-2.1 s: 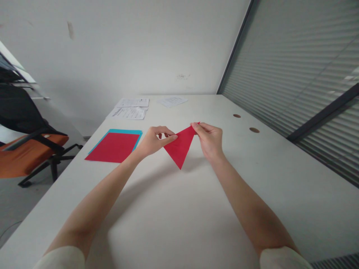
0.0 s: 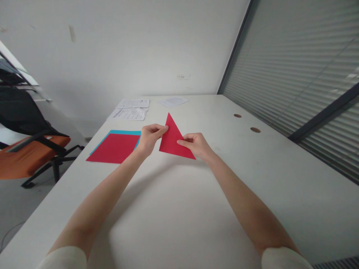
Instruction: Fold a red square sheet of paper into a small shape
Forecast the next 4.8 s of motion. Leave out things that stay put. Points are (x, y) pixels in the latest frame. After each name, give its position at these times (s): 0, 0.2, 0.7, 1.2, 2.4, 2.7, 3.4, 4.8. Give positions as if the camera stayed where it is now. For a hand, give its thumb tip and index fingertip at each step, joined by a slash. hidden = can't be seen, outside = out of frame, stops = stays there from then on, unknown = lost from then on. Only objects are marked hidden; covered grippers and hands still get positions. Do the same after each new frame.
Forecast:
folded red paper triangle: (174, 140) (171, 139) (168, 144) (173, 143) (175, 149) (177, 147) (179, 147) (174, 146)
left hand: (169, 127)/(166, 131) (165, 125)/(163, 128) (163, 122)/(160, 125) (161, 130)/(157, 125) (174, 155)/(176, 146) (174, 154)/(174, 144) unknown
right hand: (176, 142)/(178, 145) (175, 142)/(177, 145) (173, 148)/(176, 151) (181, 142)/(183, 146) (181, 159)/(179, 155) (191, 155)/(189, 151) (194, 154)/(191, 149) (190, 156)/(187, 148)

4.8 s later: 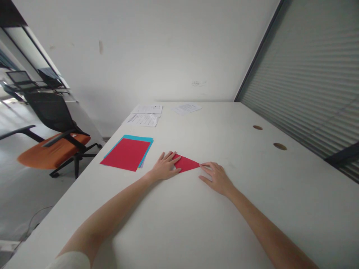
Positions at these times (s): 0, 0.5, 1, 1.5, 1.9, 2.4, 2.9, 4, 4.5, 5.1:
folded red paper triangle: (183, 163) (182, 166) stops
left hand: (181, 170)/(180, 157) (179, 173)/(178, 159) (178, 175)/(177, 161) (178, 177)/(176, 162) (178, 175)/(177, 163) (171, 173)/(172, 169) (175, 172)/(175, 169) (175, 181)/(176, 179) (167, 161)/(161, 166) (177, 184)/(176, 181)
right hand: (200, 176)/(198, 166) (199, 179)/(197, 167) (198, 181)/(196, 169) (191, 184)/(191, 168) (178, 191)/(178, 176) (179, 191)/(178, 177) stops

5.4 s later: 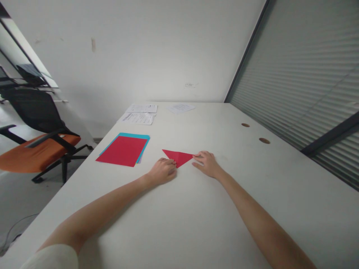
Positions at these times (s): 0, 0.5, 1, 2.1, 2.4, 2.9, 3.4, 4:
right hand: (192, 163)/(191, 159) (180, 175)/(177, 166) (190, 163)/(190, 156) (184, 169)/(182, 163) (195, 159)/(195, 155) (191, 162)/(190, 155) (192, 161)/(189, 161) (189, 165)/(187, 162)

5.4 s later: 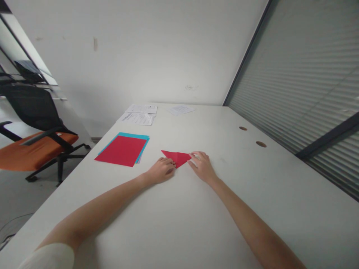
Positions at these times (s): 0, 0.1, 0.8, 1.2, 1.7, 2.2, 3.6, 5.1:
left hand: (173, 171)/(176, 171) (173, 171)/(176, 170) (173, 171)/(176, 170) (174, 170)/(176, 168) (175, 170)/(177, 164) (172, 162)/(173, 160) (176, 169)/(178, 166) (172, 155)/(171, 150)
right hand: (188, 162)/(188, 155) (183, 169)/(180, 163) (183, 168)/(181, 162) (191, 162)/(189, 160) (188, 163)/(187, 159) (175, 176)/(174, 167) (186, 164)/(184, 158) (177, 155)/(179, 156)

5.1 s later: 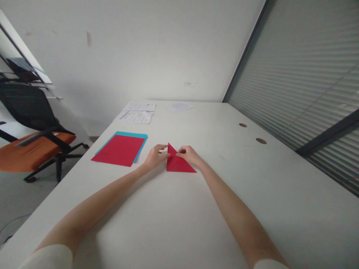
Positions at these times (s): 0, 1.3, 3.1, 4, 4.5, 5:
folded red paper triangle: (177, 162) (167, 148) (170, 140) (173, 138) (173, 139) (173, 146)
left hand: (170, 155)/(170, 149) (155, 131)/(155, 133) (168, 146)/(168, 144) (156, 133)/(156, 137) (169, 147)/(168, 144) (170, 150)/(170, 146)

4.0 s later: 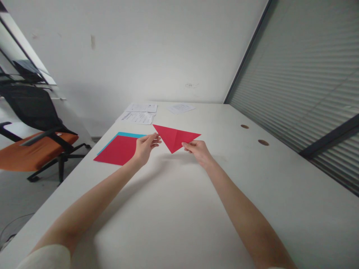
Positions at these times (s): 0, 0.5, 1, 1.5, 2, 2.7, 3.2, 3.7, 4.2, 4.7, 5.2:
folded red paper triangle: (175, 138) (175, 139) (175, 146) (177, 139) (175, 144) (175, 155) (176, 160) (177, 160) (177, 160) (178, 161) (179, 163)
left hand: (157, 133)/(158, 137) (171, 147)/(170, 144) (172, 150)/(172, 146) (171, 144)/(170, 149) (170, 147)/(168, 150) (170, 161)/(173, 160) (174, 167)/(174, 166) (175, 171)/(179, 164) (176, 174)/(179, 164) (177, 171)/(179, 163) (177, 174)/(181, 174)
right hand: (181, 142)/(184, 148) (179, 144)/(182, 150) (176, 147)/(176, 146) (178, 145)/(181, 150) (186, 145)/(187, 149) (186, 151)/(188, 148) (178, 165)/(175, 166) (179, 166)/(177, 166) (180, 163)/(177, 165) (182, 159)/(181, 163) (184, 158)/(183, 160)

